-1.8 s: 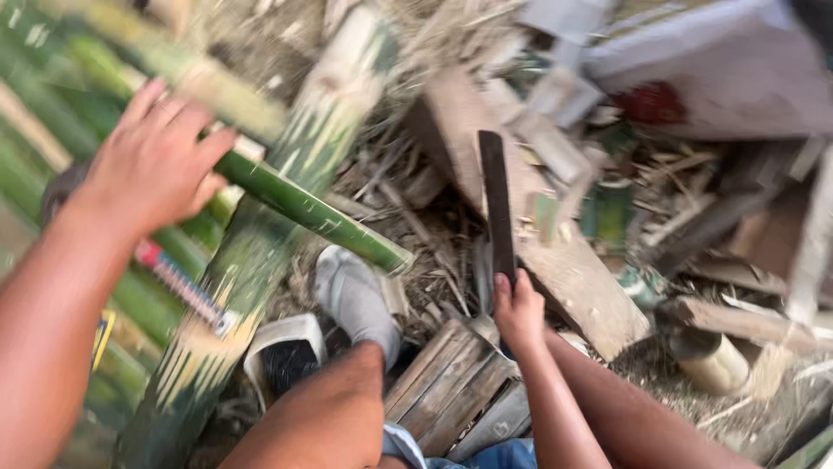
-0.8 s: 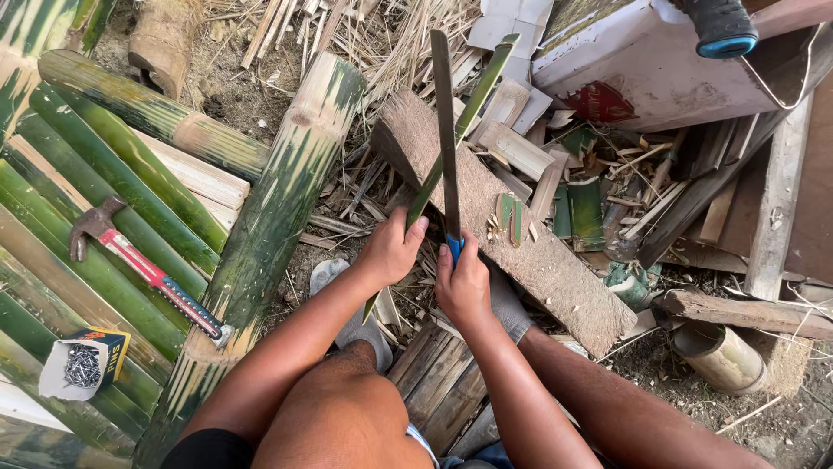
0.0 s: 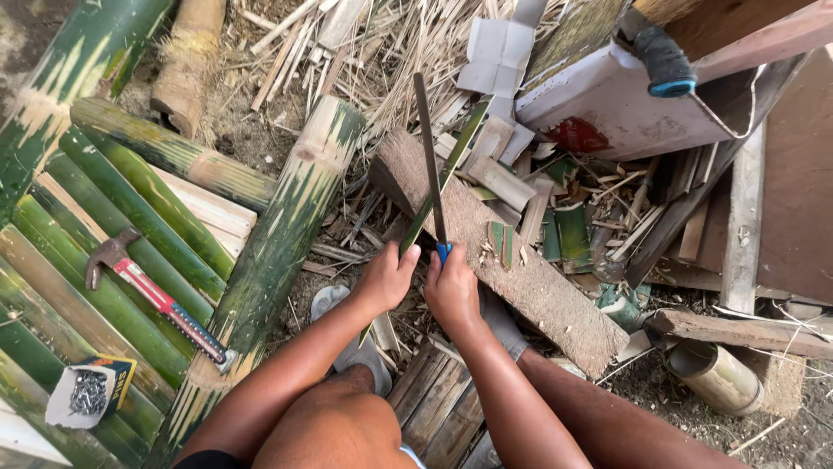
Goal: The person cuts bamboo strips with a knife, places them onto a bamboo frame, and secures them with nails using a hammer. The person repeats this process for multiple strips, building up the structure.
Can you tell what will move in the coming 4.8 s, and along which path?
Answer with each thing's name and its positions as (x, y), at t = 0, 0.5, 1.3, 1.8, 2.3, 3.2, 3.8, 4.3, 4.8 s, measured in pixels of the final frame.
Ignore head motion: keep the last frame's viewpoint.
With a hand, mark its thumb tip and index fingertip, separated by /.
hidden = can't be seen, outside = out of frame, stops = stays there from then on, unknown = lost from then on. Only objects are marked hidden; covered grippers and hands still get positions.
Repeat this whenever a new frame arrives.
machete with blue handle: (431, 169) (430, 189) (423, 209) (423, 201) (444, 216) (449, 242) (565, 147) (614, 154) (602, 150)
long green bamboo strip: (429, 202) (438, 209) (434, 230) (421, 226) (365, 222) (376, 192) (391, 200) stops
left hand: (417, 248)/(403, 256) (418, 263)/(408, 263) (415, 259)/(408, 257) (410, 264)/(400, 271) (370, 220)/(373, 214) (375, 202)/(376, 204) (375, 205)/(381, 203) stops
right hand: (433, 257)/(448, 255) (433, 270)/(448, 273) (429, 271)/(455, 254) (429, 275)/(446, 274) (457, 287)/(469, 268) (450, 273)/(463, 272) (457, 261)/(467, 261) (499, 284)/(503, 261) (497, 276)/(497, 263)

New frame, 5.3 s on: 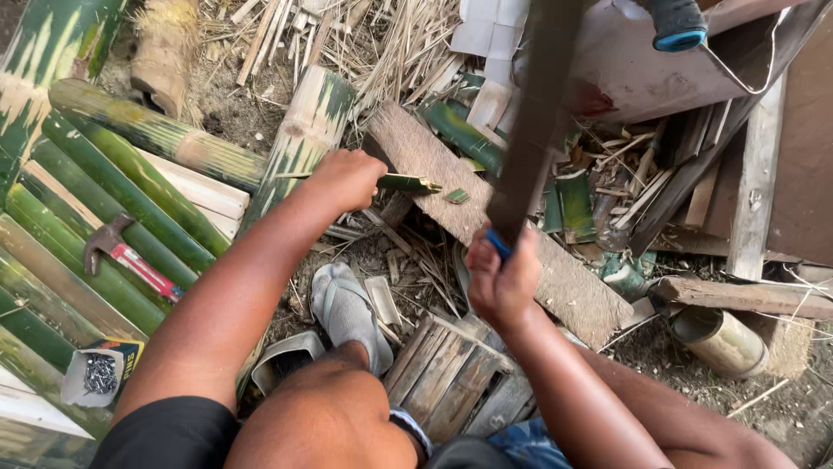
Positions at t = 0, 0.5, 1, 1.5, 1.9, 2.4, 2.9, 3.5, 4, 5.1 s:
machete with blue handle: (534, 124) (463, 138) (434, 190) (411, 189) (405, 186) (417, 183) (470, 182) (416, 159) stops
long green bamboo strip: (375, 181) (371, 181) (394, 219) (404, 227) (401, 224) (403, 220) (245, 219) (215, 194) (219, 193) (215, 204)
left hand: (368, 195)/(375, 188) (368, 195)/(372, 188) (397, 244)/(381, 203) (393, 245)/(390, 207) (388, 250)/(388, 212) (388, 243)/(384, 206) (217, 214)/(241, 214) (227, 206)/(169, 177) (234, 220)/(183, 176) (224, 229)/(163, 177)
right hand: (487, 244)/(490, 238) (462, 253)/(477, 241) (447, 267)/(459, 251) (432, 268)/(447, 248) (433, 266)/(445, 249) (441, 268)/(453, 255) (495, 253)/(518, 234) (244, 214)/(233, 189) (251, 226)/(246, 201) (256, 202)/(248, 186)

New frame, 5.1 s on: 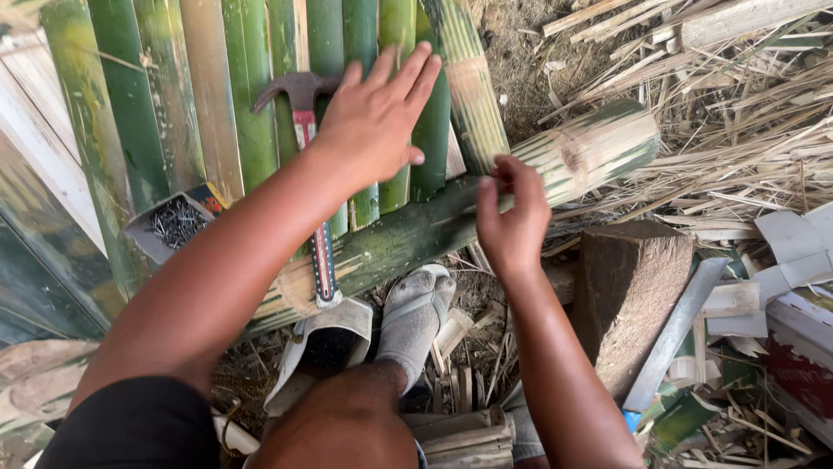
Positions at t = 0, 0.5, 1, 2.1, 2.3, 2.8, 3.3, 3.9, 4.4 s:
long green bamboo strip: (431, 124) (415, 91) (415, 91) (425, 66) (431, 73) (411, 193) (407, 200) (394, 195) (371, 119)
claw hammer with red handle: (310, 163) (314, 157) (292, 180) (523, 199) (513, 177) (487, 151) (463, 144) (487, 126) (508, 130)
left hand: (416, 163)/(432, 56) (309, 302)/(312, 294) (140, 190)/(144, 188) (440, 76)/(430, 75) (447, 86)/(438, 74) (440, 81)/(437, 72) (447, 81)/(447, 76) (440, 82)/(435, 79) (453, 141)/(448, 94)
right hand: (477, 181)/(490, 160) (314, 222)/(341, 178) (331, 259)/(346, 217) (520, 266)/(513, 274) (518, 240)/(524, 255) (509, 213)/(527, 226) (489, 208)/(510, 212) (509, 183)/(530, 202) (528, 196)/(546, 215)

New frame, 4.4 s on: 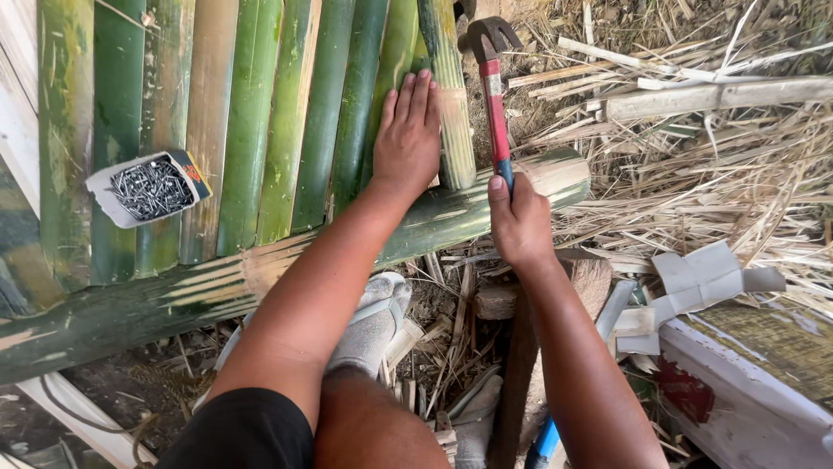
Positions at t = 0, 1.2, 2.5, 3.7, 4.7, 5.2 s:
claw hammer with red handle: (496, 117) (484, 103) (473, 176) (447, 206) (467, 235) (475, 227)
left hand: (426, 125)/(429, 81) (420, 125)/(420, 81) (369, 145)/(375, 113) (128, 143)/(112, 125) (415, 176)/(417, 169) (414, 180)/(406, 165)
right hand: (496, 179)/(504, 200) (483, 160)/(488, 160) (468, 234)/(464, 249) (444, 258)/(449, 278) (469, 284)/(474, 299) (478, 286)/(483, 273)

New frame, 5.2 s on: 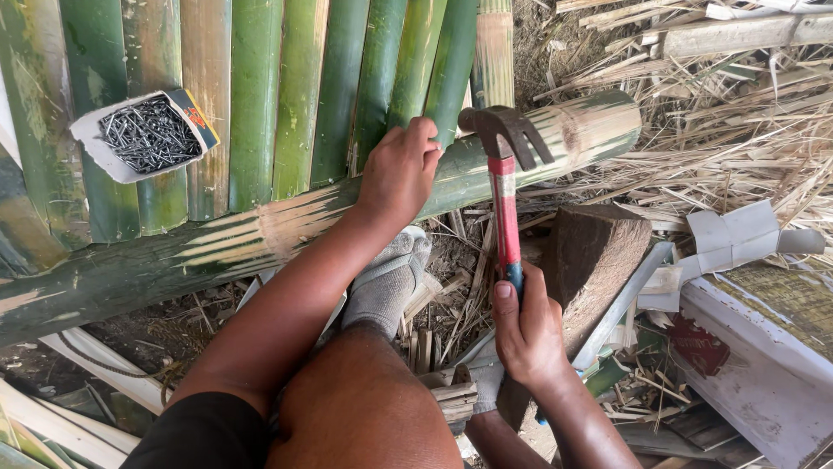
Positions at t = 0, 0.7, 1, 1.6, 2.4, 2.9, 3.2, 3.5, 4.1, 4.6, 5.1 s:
claw hammer with red handle: (506, 215) (507, 215) (493, 212) (486, 218) (505, 215) (541, 256) (509, 241) (499, 242) (530, 235) (443, 151) (417, 121)
left hand: (439, 151)/(432, 135) (441, 157)/(430, 140) (439, 157)/(425, 135) (423, 94)/(472, 37) (434, 85)/(475, 40) (430, 106)/(474, 47) (428, 115)/(478, 42) (432, 118)/(483, 47) (452, 194)/(453, 137) (356, 259)/(361, 227) (234, 298)/(236, 271)
right hand: (504, 284)/(510, 267) (503, 281)/(507, 292) (498, 271)/(507, 283) (491, 279)/(494, 290) (497, 275)/(496, 290) (490, 294)/(492, 289) (476, 281)/(478, 278) (471, 278)/(473, 277) (489, 288)/(492, 292) (426, 234)/(455, 213) (361, 260)/(365, 232)

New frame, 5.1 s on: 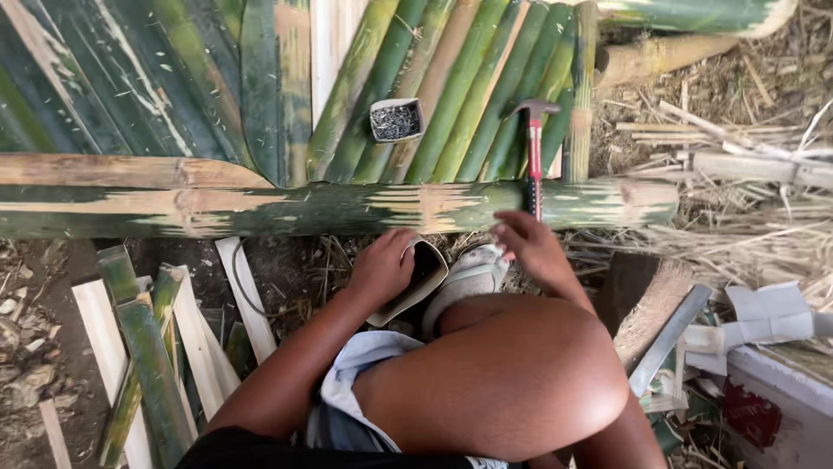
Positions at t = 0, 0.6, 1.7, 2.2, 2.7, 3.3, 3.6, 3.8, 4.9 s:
machete with blue handle: (666, 341) (666, 341) (666, 341) (666, 341) (633, 304) (559, 215) (538, 211) (598, 259) outside
short green bamboo piece: hidden hidden (814, 412) outside (741, 327) (553, 186) (521, 118) (573, 135) (717, 294)
left hand: (409, 253)/(412, 236) (639, 298)/(659, 272) (667, 458)/(680, 435) (676, 374)/(706, 326) (607, 278)/(598, 222) (502, 201)/(489, 169) (476, 129)/(472, 103) (554, 196)/(557, 165) (657, 385)/(653, 376)
right hand: (503, 229)/(501, 220) (618, 330)/(614, 321) (746, 388)/(769, 391) (723, 379)/(732, 364) (609, 331)/(614, 346) (538, 277)/(537, 283) (522, 280)/(524, 284) (567, 319)/(564, 323) outside

